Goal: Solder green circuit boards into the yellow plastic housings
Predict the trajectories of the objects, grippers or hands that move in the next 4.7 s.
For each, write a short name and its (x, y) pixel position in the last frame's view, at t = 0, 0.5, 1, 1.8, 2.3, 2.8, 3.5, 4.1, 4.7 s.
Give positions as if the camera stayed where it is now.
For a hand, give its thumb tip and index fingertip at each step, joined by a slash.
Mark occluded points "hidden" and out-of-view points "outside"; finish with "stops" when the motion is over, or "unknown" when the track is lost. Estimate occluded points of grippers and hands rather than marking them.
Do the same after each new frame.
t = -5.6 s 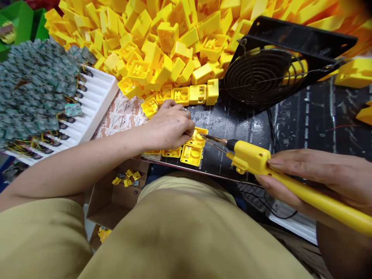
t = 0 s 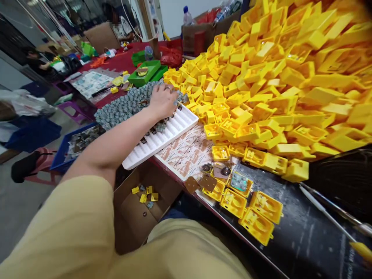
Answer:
yellow plastic housing: (256, 226) (256, 226) (256, 226) (256, 226) (255, 213) (256, 214) stops
green circuit board: hidden (184, 83) (270, 214) hidden hidden hidden hidden hidden hidden
left hand: (177, 105)/(177, 98) (190, 87)/(185, 84) (275, 200)/(274, 207) (265, 213)/(264, 218) (247, 199)/(243, 198) (251, 198)/(241, 194) (254, 199)/(244, 196) (252, 203)/(245, 202) (245, 205)/(236, 206)

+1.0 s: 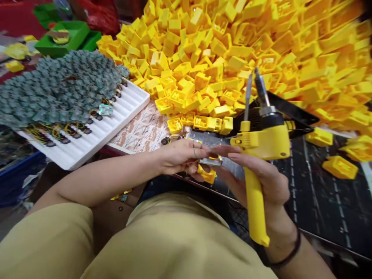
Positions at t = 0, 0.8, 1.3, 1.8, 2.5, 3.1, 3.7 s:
yellow soldering gun: (264, 143) (260, 164) (255, 181) (250, 197) (254, 198) (257, 190) (254, 201)
yellow plastic housing: (207, 174) (207, 174) (206, 167) stops
left hand: (213, 150)/(213, 155) (208, 162)/(209, 167) (199, 159)/(197, 159) (201, 156)/(195, 157) (203, 157)/(197, 157) (202, 159)/(198, 162) (198, 163)/(193, 166)
right hand: (218, 166)/(228, 157) (212, 186)/(228, 169) unknown

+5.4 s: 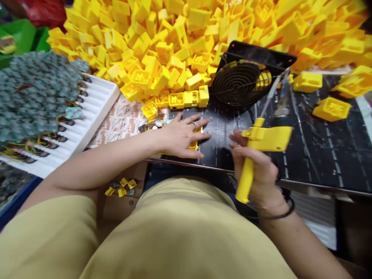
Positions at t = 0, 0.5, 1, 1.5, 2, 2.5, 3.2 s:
yellow soldering gun: (264, 139) (280, 143) (229, 109) (198, 86) (214, 117) (204, 122) (182, 123)
yellow plastic housing: hidden hidden (189, 97) (188, 112) (199, 139) (189, 143) hidden
yellow plastic housing: hidden hidden (179, 105) (171, 125) (181, 143) (181, 143) (178, 145)
yellow plastic housing: hidden hidden (174, 135) (161, 147) (161, 143) (162, 137) (157, 141)
yellow plastic housing: hidden hidden hidden hidden (141, 123) (137, 126) (131, 131)
yellow plastic housing: hidden (149, 112) (149, 112) (133, 118) stops
left hand: (200, 156)/(208, 136) (144, 130)/(147, 130) (172, 150)/(177, 123) (181, 133)/(165, 115) (152, 151)/(161, 133) (158, 143)/(161, 127) (132, 138)/(131, 125)
right hand: (233, 156)/(231, 151) (231, 159)/(248, 152) (205, 140)/(202, 129) (190, 117)/(184, 108) (200, 151)/(200, 136) (183, 156)/(185, 136) (185, 148)/(167, 141)

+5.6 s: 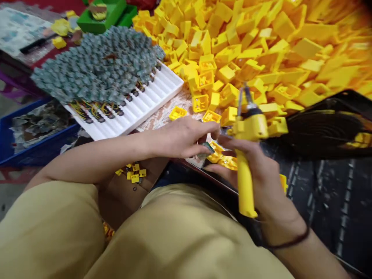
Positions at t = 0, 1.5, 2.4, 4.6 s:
yellow soldering gun: (250, 129) (284, 186) (257, 184) hidden
left hand: (207, 148)/(213, 140) (203, 146)/(203, 148) stops
right hand: (213, 167)/(225, 150) (284, 204)/(309, 184) (264, 203)/(264, 199) unknown

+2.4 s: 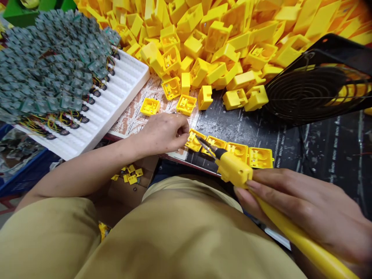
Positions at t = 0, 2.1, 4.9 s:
left hand: (184, 134)/(184, 135) (183, 135)/(182, 138) (91, 75)/(100, 73)

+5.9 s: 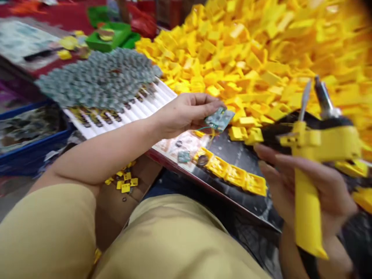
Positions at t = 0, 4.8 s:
yellow plastic housing: (217, 166) (226, 177)
left hand: (218, 105)/(223, 112) (221, 179)/(230, 167)

